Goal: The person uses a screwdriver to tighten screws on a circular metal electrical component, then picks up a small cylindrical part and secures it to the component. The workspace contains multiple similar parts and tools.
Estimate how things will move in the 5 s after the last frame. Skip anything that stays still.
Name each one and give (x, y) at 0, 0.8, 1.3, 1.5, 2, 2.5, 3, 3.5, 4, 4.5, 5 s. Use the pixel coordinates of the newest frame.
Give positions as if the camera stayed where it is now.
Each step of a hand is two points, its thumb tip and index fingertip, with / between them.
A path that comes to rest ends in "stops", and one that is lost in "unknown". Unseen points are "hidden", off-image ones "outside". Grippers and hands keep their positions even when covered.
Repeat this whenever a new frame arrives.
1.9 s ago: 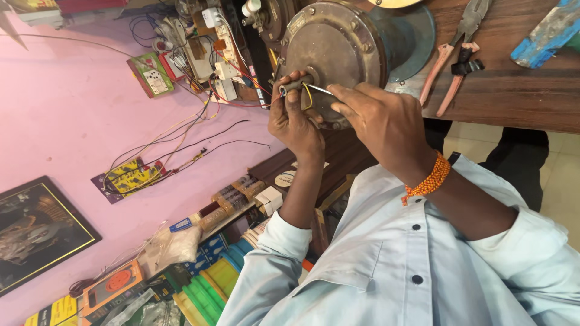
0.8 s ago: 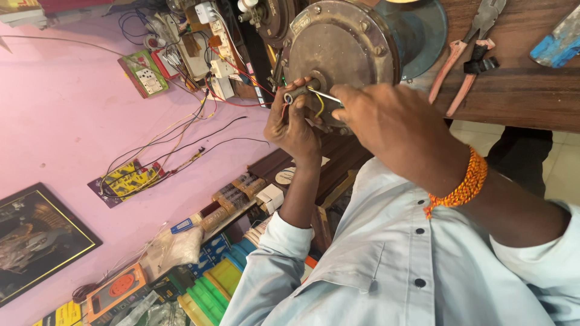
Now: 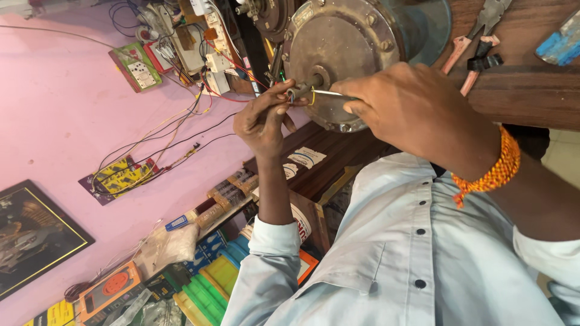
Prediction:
green-handled screwdriver: (346, 97) (365, 107) (356, 85) (356, 87) (334, 92) (346, 120) (349, 116) (347, 128) (351, 121) (351, 127) (347, 111)
round metal fan motor with shaft and wires: (339, 56) (344, 59) (346, 52) (346, 55) (347, 61) (348, 63) (346, 63) (353, 62) stops
left hand: (284, 103)/(281, 98) (289, 90)/(286, 94) (293, 88)/(289, 90) (294, 91)/(291, 93) (293, 96)/(292, 95) (295, 101)/(293, 103) (300, 103)/(290, 95) (315, 92)/(313, 77) (319, 100)/(313, 80) (310, 102)/(308, 87) (312, 105)/(310, 86)
right hand: (355, 104)/(342, 87) (357, 114)/(358, 82) (356, 89)/(350, 74) (355, 92)/(348, 76) (339, 110)/(339, 86) (356, 112)/(333, 112) (360, 105)/(340, 112) (360, 127)/(339, 111) (348, 140)/(345, 100) (349, 134)/(337, 114) (364, 147)/(358, 104)

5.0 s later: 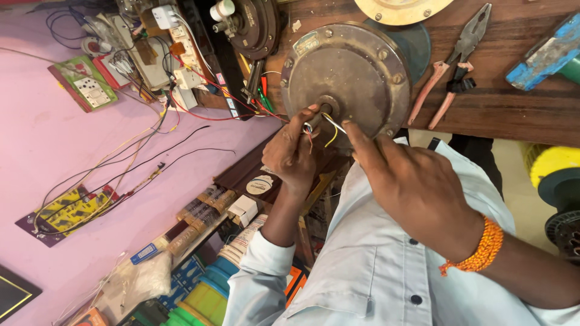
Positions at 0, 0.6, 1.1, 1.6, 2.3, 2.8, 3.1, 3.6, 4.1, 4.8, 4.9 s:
green-handled screwdriver: (344, 132) (360, 143) (347, 129) (360, 124) (353, 139) (360, 129) (363, 128) (364, 109) (366, 106) (375, 110) (373, 94)
round metal fan motor with shaft and wires: (345, 85) (346, 83) (344, 84) (346, 85) (345, 85) (348, 84) (350, 85) (351, 87) (352, 89) (360, 90) (359, 89)
left hand: (304, 125)/(304, 108) (311, 120)/(311, 103) (305, 118)/(305, 105) (307, 126)/(312, 105) (305, 116)/(306, 105) (323, 115)/(305, 105) (315, 130)/(311, 107) (326, 101)/(323, 78) (321, 118)/(317, 102) (333, 104)/(323, 108) (319, 72)/(320, 73)
right hand: (363, 165)/(355, 126) (363, 156)/(355, 121) (366, 154)/(351, 120) (372, 139)/(352, 116) (354, 154)/(346, 119) (374, 125)/(360, 117) (366, 139)/(361, 123) (366, 96)/(361, 84) (361, 115)/(359, 72) (367, 125)/(370, 83) (366, 109)/(374, 75)

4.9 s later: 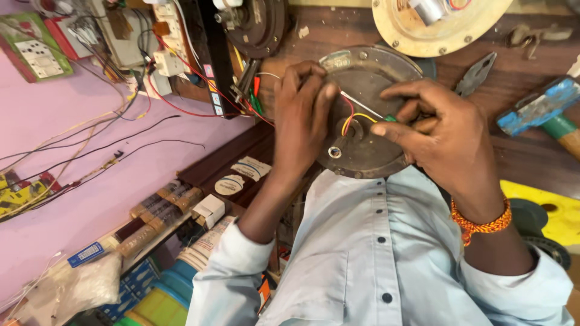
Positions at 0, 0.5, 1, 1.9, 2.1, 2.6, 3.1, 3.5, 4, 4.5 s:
green-handled screwdriver: (385, 118) (371, 139) (400, 140) (365, 150) (397, 168) (381, 173) (373, 162) (362, 162) (361, 139) (336, 142)
round metal fan motor with shaft and wires: (368, 109) (363, 109) (362, 111) (362, 115) (357, 110) (354, 104) (363, 117) (366, 122) (361, 123) (348, 102)
left hand: (332, 86)/(330, 85) (349, 172)/(318, 133) (338, 146)/(331, 132) (342, 133)/(321, 114) (339, 129)/(313, 108) (329, 133)/(306, 104) (308, 134)/(308, 135) (312, 137)/(312, 141) (311, 134)/(305, 140) (298, 119)/(315, 107)
right hand: (377, 132)/(387, 98) (367, 135)/(351, 123) (382, 142)/(396, 136) (350, 152)/(363, 146) (379, 163)/(388, 157) (375, 176)/(384, 150) (371, 165)/(374, 152) (361, 161)/(361, 146) (364, 144)/(357, 129) (338, 164)/(343, 137)

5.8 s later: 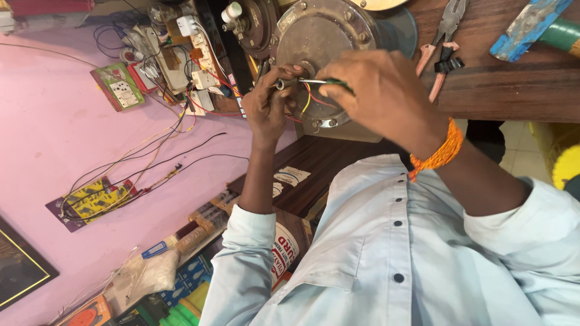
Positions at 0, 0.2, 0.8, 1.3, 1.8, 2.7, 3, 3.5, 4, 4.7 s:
green-handled screwdriver: (331, 81) (321, 92) (306, 85) (319, 106) (322, 108) (319, 96) (328, 97) (327, 101) (328, 113) (317, 80)
left hand: (285, 82)/(289, 71) (285, 83)/(286, 68) (289, 81)/(286, 69) (293, 79)/(283, 67) (289, 81)/(282, 69) (288, 89)/(279, 76) (287, 89)/(278, 75) (293, 89)/(280, 76) (289, 89)/(275, 79) (287, 98)/(281, 74)
right hand: (324, 92)/(324, 80) (325, 104)/(324, 85) (317, 108)/(313, 85) (322, 100)/(305, 98) (323, 96)/(302, 99) (325, 117)/(326, 91) (343, 117)/(316, 83) (323, 105)/(317, 95) (337, 105)/(314, 122) (352, 88)/(327, 74)

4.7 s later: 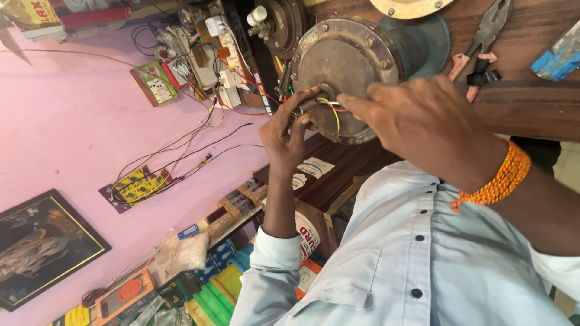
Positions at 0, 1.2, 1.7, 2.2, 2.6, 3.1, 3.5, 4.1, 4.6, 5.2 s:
green-handled screwdriver: (337, 104) (345, 128) (348, 125) (346, 129) (362, 135) (373, 124) (353, 120) (363, 116) (352, 111) (343, 109)
left hand: (309, 111)/(303, 90) (314, 112)/(300, 102) (314, 111)/(301, 102) (305, 108)/(298, 101) (303, 115)/(287, 101) (293, 110)/(293, 105) (278, 118)/(278, 110) (283, 111)/(282, 110) (285, 107)/(288, 100) (289, 112)/(281, 91)
right hand: (372, 113)/(348, 97) (345, 140)/(345, 112) (352, 141)/(351, 113) (354, 127)/(337, 126) (366, 146)/(360, 123) (376, 135)/(371, 114) (361, 138)/(358, 115) (364, 126)/(361, 109) (356, 122)/(355, 101) (355, 130)/(350, 100)

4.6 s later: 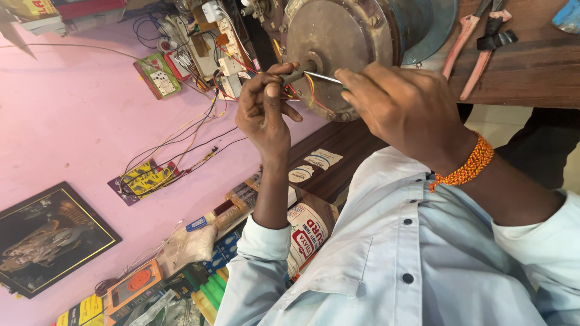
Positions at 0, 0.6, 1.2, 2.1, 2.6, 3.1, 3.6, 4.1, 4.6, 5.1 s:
green-handled screwdriver: (341, 82) (329, 80) (327, 70) (322, 73) (332, 79) (324, 75) (326, 67) (327, 75) (358, 67) (361, 102)
left hand: (271, 84)/(275, 77) (276, 90)/(268, 68) (311, 77)/(290, 61) (287, 83)/(291, 72) (287, 84)/(292, 73) (292, 79)/(297, 71) (295, 78)/(298, 73) (294, 80)/(297, 73) (277, 87)/(286, 72) (281, 78)/(287, 62)
right hand: (346, 96)/(344, 71) (345, 103)/(336, 69) (341, 73)/(349, 53) (343, 91)/(342, 62) (337, 80)/(347, 81) (355, 93)/(352, 85) (345, 64)/(341, 56) (340, 79)/(338, 82) (374, 77)/(349, 50) (349, 111)/(348, 79)

